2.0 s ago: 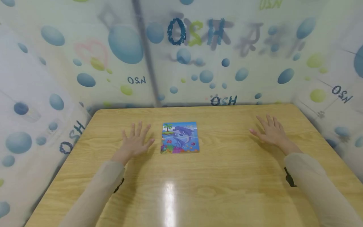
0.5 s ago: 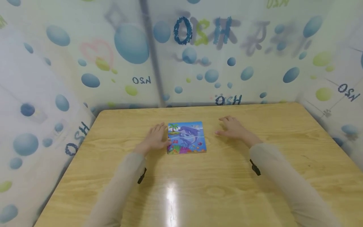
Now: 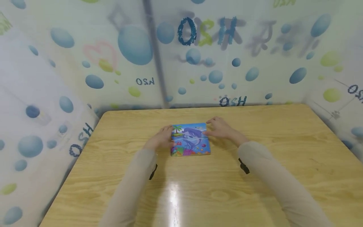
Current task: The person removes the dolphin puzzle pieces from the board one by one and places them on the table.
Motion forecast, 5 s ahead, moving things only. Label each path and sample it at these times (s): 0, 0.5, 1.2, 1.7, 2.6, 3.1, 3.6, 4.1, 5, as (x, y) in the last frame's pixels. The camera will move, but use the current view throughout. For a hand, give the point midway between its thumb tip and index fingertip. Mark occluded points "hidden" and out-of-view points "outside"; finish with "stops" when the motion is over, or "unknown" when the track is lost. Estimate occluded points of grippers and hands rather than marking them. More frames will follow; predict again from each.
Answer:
palm tree corner puzzle piece: (178, 130) (178, 130) (178, 130) (177, 130) (177, 129) (190, 129) (211, 129) (218, 128) (217, 127)
right hand: (202, 128) (186, 130) (177, 133) (177, 132) (176, 127) (188, 127) (209, 126) (217, 127) (213, 122)

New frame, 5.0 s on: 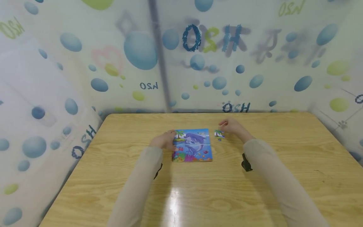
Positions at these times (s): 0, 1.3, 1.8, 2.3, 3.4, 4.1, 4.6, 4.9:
purple dolphin head puzzle piece: (191, 134) (191, 134) (191, 134) (190, 134) (190, 133) (197, 131) (208, 131) (217, 130)
right hand: (216, 127) (189, 136) (188, 136) (187, 136) (190, 133) (197, 129) (208, 129) (216, 128)

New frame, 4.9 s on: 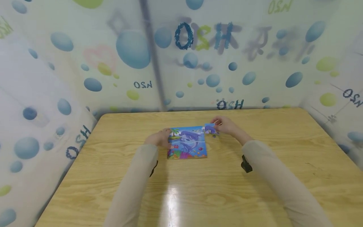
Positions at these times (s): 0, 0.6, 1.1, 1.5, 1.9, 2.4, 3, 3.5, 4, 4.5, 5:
purple dolphin head puzzle piece: (210, 127) (226, 127) (233, 129) stops
right hand: (210, 126) (227, 125) (235, 126) (235, 127) (235, 126) (231, 121) (213, 121) (197, 128) (192, 134) (192, 133) (194, 130)

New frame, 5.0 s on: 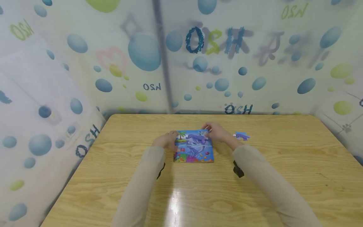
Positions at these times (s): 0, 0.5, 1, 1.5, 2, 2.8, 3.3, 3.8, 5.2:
blue sky corner puzzle piece: (205, 134) (210, 131) (223, 131) (241, 131) (256, 134) (262, 136) stops
right hand: (201, 133) (207, 129) (221, 128) (239, 129) (254, 129) (262, 131) (262, 131) unknown

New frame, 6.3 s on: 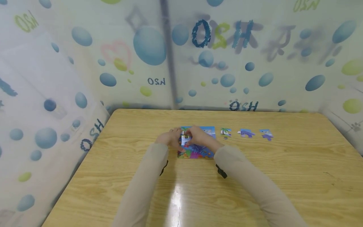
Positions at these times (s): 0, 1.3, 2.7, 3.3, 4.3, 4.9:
blue sea edge puzzle piece: (185, 139) (196, 139) (228, 145) stops
right hand: (182, 140) (195, 136) (228, 141) (227, 138) (203, 132) (194, 140)

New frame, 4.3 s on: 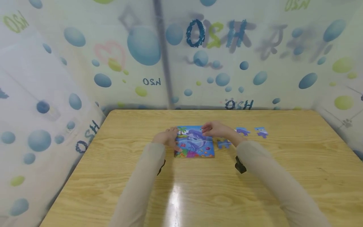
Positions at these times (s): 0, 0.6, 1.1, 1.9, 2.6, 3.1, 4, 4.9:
dolphin body puzzle piece: (194, 141) (194, 141) (192, 140) (192, 137) (199, 136) (217, 138) (238, 140) (244, 145)
right hand: (199, 132) (191, 139) (190, 139) (190, 137) (197, 132) (214, 134) (236, 138) (244, 140)

